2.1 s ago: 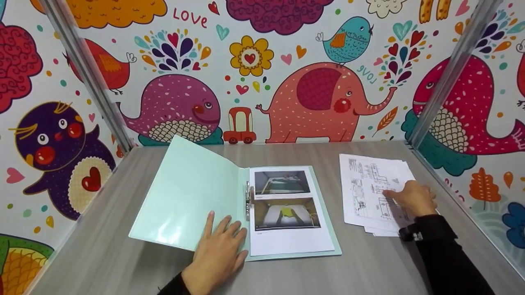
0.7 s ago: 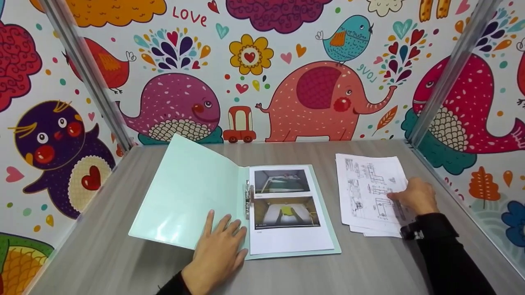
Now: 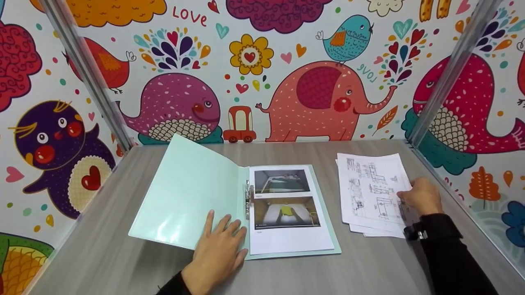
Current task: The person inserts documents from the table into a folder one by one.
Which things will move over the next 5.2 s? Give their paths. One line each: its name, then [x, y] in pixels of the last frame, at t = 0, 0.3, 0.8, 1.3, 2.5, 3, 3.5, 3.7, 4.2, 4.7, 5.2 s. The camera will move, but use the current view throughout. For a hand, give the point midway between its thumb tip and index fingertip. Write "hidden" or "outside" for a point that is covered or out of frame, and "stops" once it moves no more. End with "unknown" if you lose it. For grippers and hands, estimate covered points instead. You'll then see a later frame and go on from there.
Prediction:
technical drawing sheet with plain black lines: [378, 191] [379, 190] [379, 189] [381, 188] [376, 184] [370, 176] [360, 173] [352, 175] [334, 180] [318, 188] [306, 197]
right hand: [406, 197] [409, 195] [410, 192] [413, 192] [406, 188] [403, 183] [391, 181] [383, 181] [363, 183] [346, 189] [333, 194]

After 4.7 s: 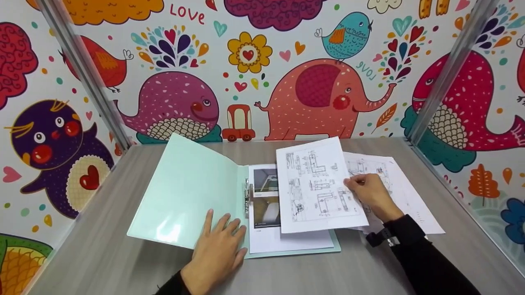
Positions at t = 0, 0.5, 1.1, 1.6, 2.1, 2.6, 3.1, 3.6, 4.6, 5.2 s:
technical drawing sheet with plain black lines: [317, 186] [305, 195] [295, 200] [289, 202] stops
right hand: [346, 187] [332, 192] [322, 194] [318, 198] [316, 199] [315, 199] [315, 199] [319, 198] [338, 188] [356, 183]

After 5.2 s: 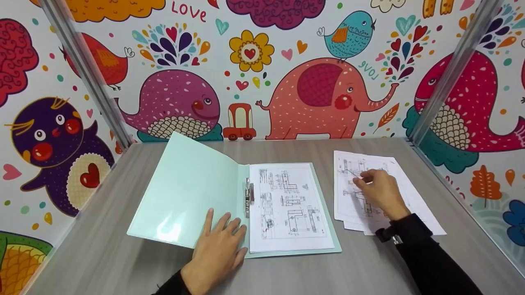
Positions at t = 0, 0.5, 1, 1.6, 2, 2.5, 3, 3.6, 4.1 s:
right hand: [357, 183] [376, 184] [387, 194] [392, 196] [402, 194] [408, 193] [410, 193] [410, 188] [409, 182]

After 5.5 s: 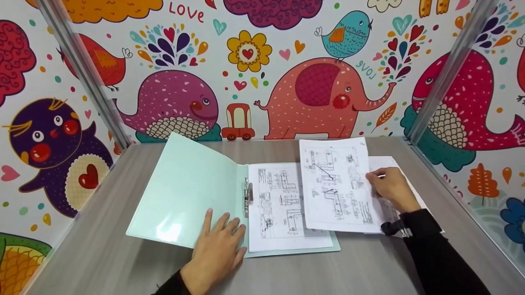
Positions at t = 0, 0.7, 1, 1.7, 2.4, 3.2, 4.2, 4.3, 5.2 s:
technical drawing sheet with dark diagonal marks: [339, 184] [317, 193] [307, 195] [291, 199] [287, 201] stops
right hand: [369, 181] [344, 186] [334, 187] [318, 189] [312, 191] [311, 193] [316, 196] [318, 196] [347, 190]

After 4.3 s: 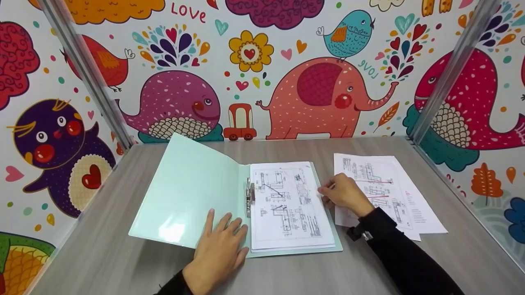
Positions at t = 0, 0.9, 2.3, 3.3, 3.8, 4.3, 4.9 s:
technical drawing sheet with red marks: [373, 194] [373, 194] [374, 193] [374, 191] [373, 190] [373, 185] [373, 179]
right hand: [320, 196] [350, 189] [391, 196] [400, 192] [401, 191] [403, 186] [404, 180]

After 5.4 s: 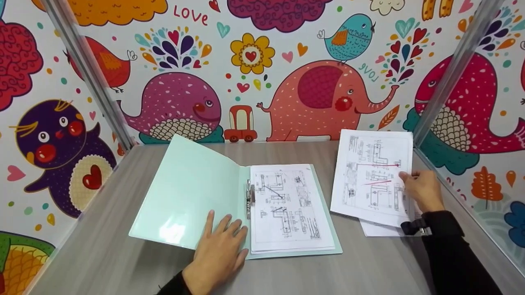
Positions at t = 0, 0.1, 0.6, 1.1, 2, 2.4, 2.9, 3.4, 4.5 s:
technical drawing sheet with red marks: [372, 176] [372, 175] [356, 177] [339, 184] [317, 194] [308, 197] [295, 201] [290, 201] [290, 203]
right hand: [406, 179] [406, 178] [392, 179] [368, 181] [342, 187] [332, 190] [318, 191] [313, 192] [311, 192]

